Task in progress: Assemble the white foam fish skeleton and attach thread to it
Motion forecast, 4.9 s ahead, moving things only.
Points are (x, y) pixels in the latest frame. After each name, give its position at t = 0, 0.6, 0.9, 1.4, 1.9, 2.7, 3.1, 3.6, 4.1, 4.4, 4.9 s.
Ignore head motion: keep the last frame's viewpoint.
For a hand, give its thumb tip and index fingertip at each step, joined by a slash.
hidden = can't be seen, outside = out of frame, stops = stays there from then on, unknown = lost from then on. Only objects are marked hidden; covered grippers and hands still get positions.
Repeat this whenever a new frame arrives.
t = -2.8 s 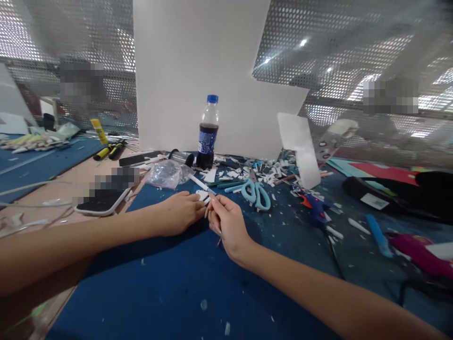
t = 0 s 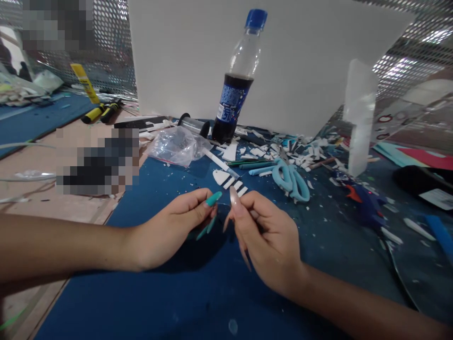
thin thread with small beads: (224, 204) (224, 205) (224, 207) (224, 206) (223, 206) (220, 208) (212, 198) (208, 201) (216, 205) (214, 203) (207, 201)
left hand: (219, 200)/(214, 215) (218, 201)/(211, 213) (218, 201)/(211, 214) (219, 200)/(213, 214) (219, 201)/(212, 216) (220, 200)/(215, 218) (204, 181)/(192, 202) (196, 187)/(184, 205) (202, 196)/(191, 215) (205, 193)/(189, 210) (195, 181)/(190, 199)
right hand: (235, 203)/(233, 228) (232, 206)/(233, 232) (232, 207)/(233, 233) (233, 208)/(234, 233) (233, 208)/(236, 234) (225, 206)/(232, 232) (223, 198)/(222, 226) (222, 199)/(215, 219) (221, 196)/(215, 205) (217, 202)/(222, 231) (219, 203)/(207, 227)

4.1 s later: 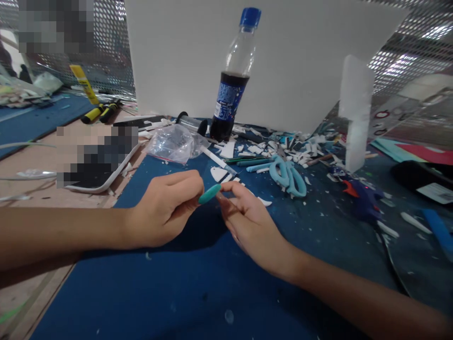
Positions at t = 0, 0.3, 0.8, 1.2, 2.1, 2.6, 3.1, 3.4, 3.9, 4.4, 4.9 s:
thin thread with small beads: (212, 199) (210, 197) (203, 195) (208, 195) (227, 248) (226, 242) (226, 243) (226, 243) (225, 237) stops
left hand: (198, 191)/(187, 208) (201, 188)/(186, 204) (192, 176)/(187, 193) (195, 173)/(190, 191) (203, 189)/(192, 206) (202, 178)/(195, 182) (198, 188)/(199, 191) (203, 178)/(197, 184) (210, 183)/(203, 198) (213, 185)/(204, 201) (213, 186)/(208, 201)
right hand: (217, 190)/(212, 200) (213, 196)/(218, 224) (215, 196)/(203, 221) (221, 188)/(228, 222) (211, 205)/(219, 224) (224, 186)/(231, 212) (225, 186)/(231, 211) (225, 184)/(232, 208) (224, 187)/(233, 216) stops

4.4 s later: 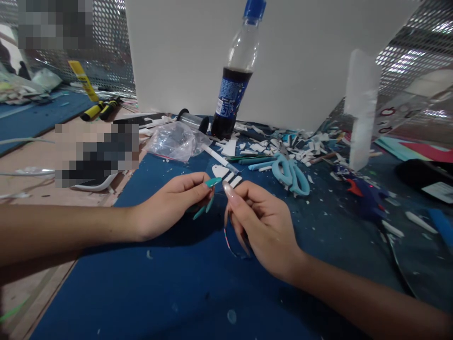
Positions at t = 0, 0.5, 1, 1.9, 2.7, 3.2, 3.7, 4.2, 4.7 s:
thin thread with small beads: (226, 236) (226, 236) (226, 236) (226, 237) (227, 238) (227, 240) (228, 243) (249, 238) (216, 198)
left hand: (216, 184)/(206, 200) (215, 185)/(210, 199) (216, 184)/(209, 199) (216, 183)/(209, 199) (218, 185)/(210, 201) (215, 180)/(209, 201) (222, 190)/(208, 209) (194, 166)/(189, 187) (207, 177)/(196, 197)
right hand: (227, 188)/(233, 218) (226, 187)/(233, 216) (226, 188)/(232, 215) (225, 188)/(230, 215) (223, 189)/(230, 215) (221, 191)/(226, 219) (220, 191)/(223, 215) (235, 181)/(240, 209) (242, 179)/(225, 204)

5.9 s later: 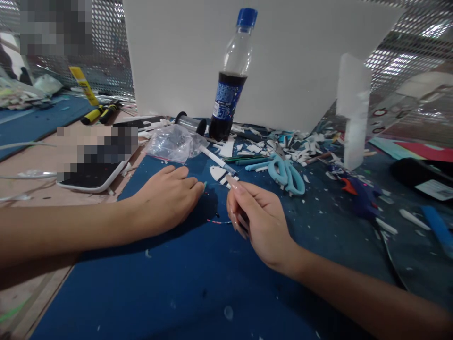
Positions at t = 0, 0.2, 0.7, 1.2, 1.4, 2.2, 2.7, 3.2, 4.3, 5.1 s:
thin thread with small beads: (220, 222) (219, 222) (215, 220) (216, 221) (215, 219) (215, 194) (215, 195) (216, 195) (215, 196) hidden
left hand: (196, 193)/(189, 199) (207, 184)/(196, 202) (213, 185)/(203, 200) (206, 179)/(193, 203) (207, 179)/(196, 200) (208, 180)/(198, 205) (209, 178)/(197, 206) (212, 184)/(201, 206) (212, 183)/(203, 207) (210, 191)/(197, 207)
right hand: (232, 181)/(237, 215) (234, 180)/(235, 214) (234, 190)/(225, 223) (238, 189)/(227, 220) (248, 188)/(228, 211) (232, 192)/(230, 231) (231, 192)/(229, 232) (233, 191)/(229, 230) (229, 192)/(231, 236) (231, 192)/(215, 217)

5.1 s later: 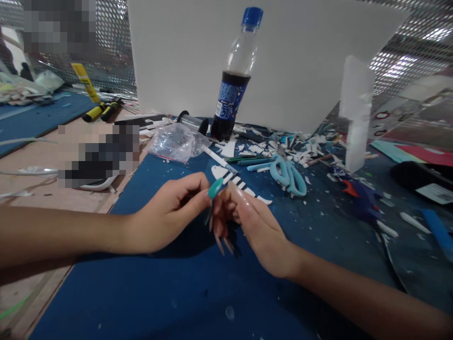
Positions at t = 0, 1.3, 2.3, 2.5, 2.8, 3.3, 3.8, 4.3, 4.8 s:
thin thread with small beads: hidden (208, 191) hidden hidden hidden (230, 217) stops
left hand: (213, 190)/(200, 207) (186, 162)/(186, 181) (198, 185)/(186, 190) (196, 189)/(189, 195) (196, 175)/(185, 183) (196, 168)/(184, 177) (198, 166)/(186, 176) (204, 171)/(199, 192) (206, 172)/(197, 194)
right hand: (235, 193)/(218, 217) (228, 186)/(228, 212) (231, 183)/(231, 207) (230, 182)/(231, 205) (229, 182)/(231, 206) (231, 178)/(231, 201) (230, 178)/(231, 200) (232, 180)/(232, 203) (235, 177)/(235, 200)

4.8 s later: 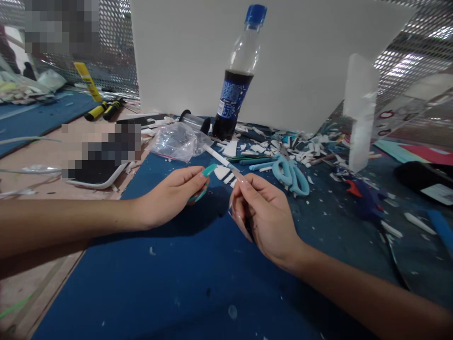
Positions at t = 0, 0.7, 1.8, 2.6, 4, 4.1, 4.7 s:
thin thread with small beads: (232, 215) (239, 223) (238, 224) (240, 225) (220, 199) stops
left hand: (209, 172)/(200, 193) (204, 167)/(193, 183) (201, 173)/(192, 180) (189, 176)/(186, 182) (220, 187)/(211, 206) stops
right hand: (238, 177)/(238, 199) (247, 171)/(245, 186) (244, 176)/(243, 194) (241, 176)/(240, 193) (232, 201)/(230, 219) (233, 200)/(229, 218) (224, 201)/(226, 226)

